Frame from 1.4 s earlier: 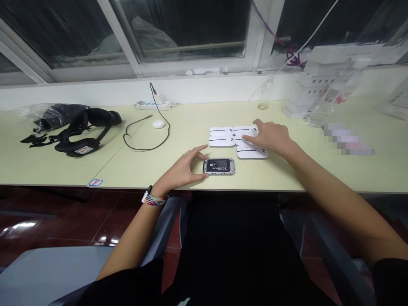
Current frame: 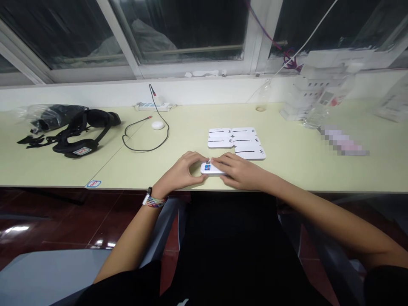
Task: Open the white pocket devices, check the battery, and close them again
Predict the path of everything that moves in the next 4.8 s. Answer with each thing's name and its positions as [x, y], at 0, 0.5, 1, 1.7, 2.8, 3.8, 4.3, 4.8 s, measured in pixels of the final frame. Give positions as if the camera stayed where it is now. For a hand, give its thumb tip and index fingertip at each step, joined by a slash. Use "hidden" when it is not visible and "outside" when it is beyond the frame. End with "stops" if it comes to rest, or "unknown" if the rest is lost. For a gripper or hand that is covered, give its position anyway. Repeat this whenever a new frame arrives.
white pocket device: [215, 167] [216, 166] [216, 162] [222, 122] [219, 127] [221, 131] stops
white pocket device: [221, 144] [221, 144] [221, 144] [221, 144] [220, 146] [222, 156] stops
white pocket device: [220, 133] [220, 133] [220, 133] [220, 133] [220, 137] [223, 144] stops
left hand: [207, 174]/[211, 164] [208, 170]/[218, 159] [211, 168]/[216, 150] [222, 129]/[225, 119] [228, 135]/[232, 129] [229, 144]/[234, 136] stops
right hand: [223, 177]/[208, 165] [227, 170]/[215, 143] [225, 166]/[217, 158] [242, 144]/[239, 130] [240, 137]/[236, 133] stops

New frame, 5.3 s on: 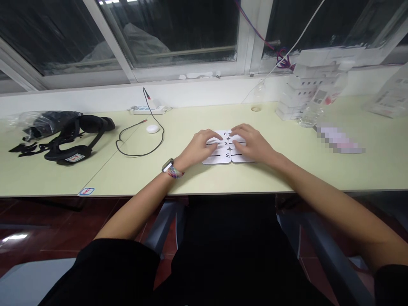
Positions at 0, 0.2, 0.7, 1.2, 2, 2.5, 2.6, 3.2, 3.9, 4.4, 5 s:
white pocket device: [217, 158] [216, 159] [213, 164] [211, 168] [209, 167] [210, 168] [210, 168] [211, 168] stops
white back cover with blue label: hidden hidden [212, 164] [211, 167] [208, 167] [208, 167] [208, 167] [209, 167] [240, 130] [243, 139] [241, 140]
left hand: [217, 145]/[223, 142] [215, 169]/[222, 161] [208, 158]/[214, 158] [212, 177]/[216, 157] [210, 176]/[214, 152] [211, 175]/[217, 150] [211, 175]/[218, 150] [212, 177]/[213, 147] [211, 177]/[199, 137] [204, 177]/[200, 144] [201, 177]/[189, 138]
right hand: [234, 142]/[227, 139] [226, 168]/[220, 167] [227, 168]/[213, 159] [227, 170]/[220, 168] [226, 167]/[225, 173] [224, 165]/[222, 173] [224, 166]/[222, 174] [218, 175]/[211, 163] [248, 130]/[243, 125] [250, 140]/[246, 134] [206, 168]/[205, 168]

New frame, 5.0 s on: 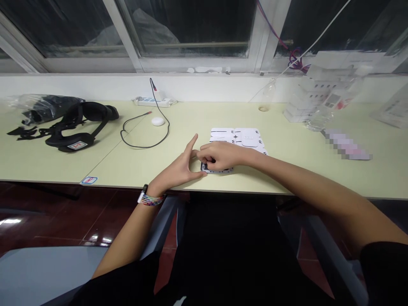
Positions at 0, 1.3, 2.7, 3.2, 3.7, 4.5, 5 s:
black rectangular battery: [211, 163] [215, 160] [242, 162] [243, 162] [243, 162] [242, 160] [231, 156]
left hand: [206, 173]/[196, 133] [208, 172]/[200, 135] [208, 172]/[203, 138] stops
right hand: [212, 165]/[211, 164] [210, 165]/[210, 162] [254, 167]/[253, 158] [254, 168]/[253, 159] [254, 167]/[251, 157] [253, 166]/[248, 152] [234, 160]/[230, 143]

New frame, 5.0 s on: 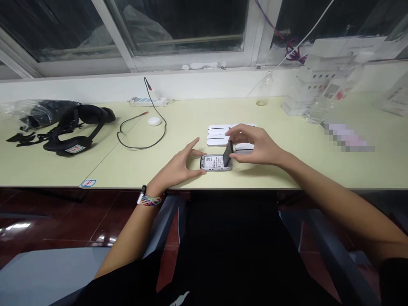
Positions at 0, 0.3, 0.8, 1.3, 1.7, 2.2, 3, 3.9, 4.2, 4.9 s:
white pocket device: [216, 163] [216, 163] [214, 164] [216, 162] [217, 162] [216, 163] [215, 164] [213, 161] [215, 157] [219, 120]
white back cover with blue label: [247, 134] [247, 134] [247, 134] [248, 133] [245, 125] [214, 165] [215, 163] hidden hidden hidden
black rectangular battery: [228, 153] [217, 154] [210, 162] [216, 161] [216, 161] hidden hidden hidden hidden hidden
left hand: [206, 171]/[200, 136] [207, 171]/[202, 137] [207, 171]/[201, 137] [207, 171]/[202, 137] [207, 171]/[201, 137] [207, 172]/[203, 138] [206, 170]/[210, 156] [204, 164]/[213, 158] [211, 165]/[218, 144] [218, 126]/[224, 120]
right hand: [231, 157]/[226, 140] [211, 161]/[211, 154] [209, 169]/[197, 157] [240, 128]/[247, 123] [242, 133]/[242, 116] [219, 174]/[209, 163] [221, 171]/[208, 161] [224, 162]/[209, 160] [219, 159]/[213, 154] [243, 135]/[239, 132]

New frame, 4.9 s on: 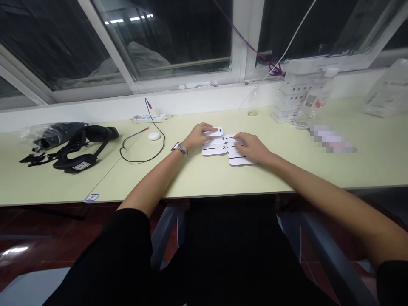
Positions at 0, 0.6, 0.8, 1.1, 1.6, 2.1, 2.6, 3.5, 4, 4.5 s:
white pocket device: [214, 141] [216, 142] [216, 142] [215, 147] [215, 149] stops
white pocket device: [214, 150] [214, 151] [214, 151] [215, 156] [214, 158] stops
left hand: [213, 137]/[218, 131] [220, 138]/[223, 130] [222, 141]/[225, 133] [222, 145]/[225, 137] [221, 147]/[225, 140] [223, 147]/[226, 141] [221, 146]/[225, 141] [220, 145]/[225, 141] [204, 135]/[207, 131] [194, 137]/[193, 134]
right hand: [236, 144]/[232, 141] [234, 142]/[229, 137] [231, 144]/[228, 138] [231, 144]/[228, 138] [231, 143]/[226, 138] [230, 143]/[227, 140] [230, 142]/[227, 139] [229, 142]/[228, 139] [243, 132]/[237, 129] [255, 130]/[253, 128]

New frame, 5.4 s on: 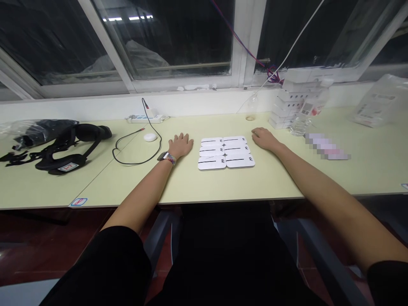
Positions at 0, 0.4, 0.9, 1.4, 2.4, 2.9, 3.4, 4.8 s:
white pocket device: [240, 162] [240, 162] [240, 162] [240, 162] [240, 162] [240, 162] [244, 173] [236, 181]
left hand: [193, 139]/[189, 135] [192, 139]/[188, 136] [191, 139]/[187, 136] [191, 139]/[187, 136] [191, 139]/[188, 137] [188, 152]/[187, 153] [196, 165]/[189, 171] [234, 191]/[238, 175]
right hand: [253, 135]/[251, 133] [252, 135]/[251, 133] [252, 135]/[250, 133] [252, 135]/[249, 134] [251, 137]/[249, 135] [246, 144]/[243, 137] [249, 179]/[241, 170] [255, 185]/[243, 183]

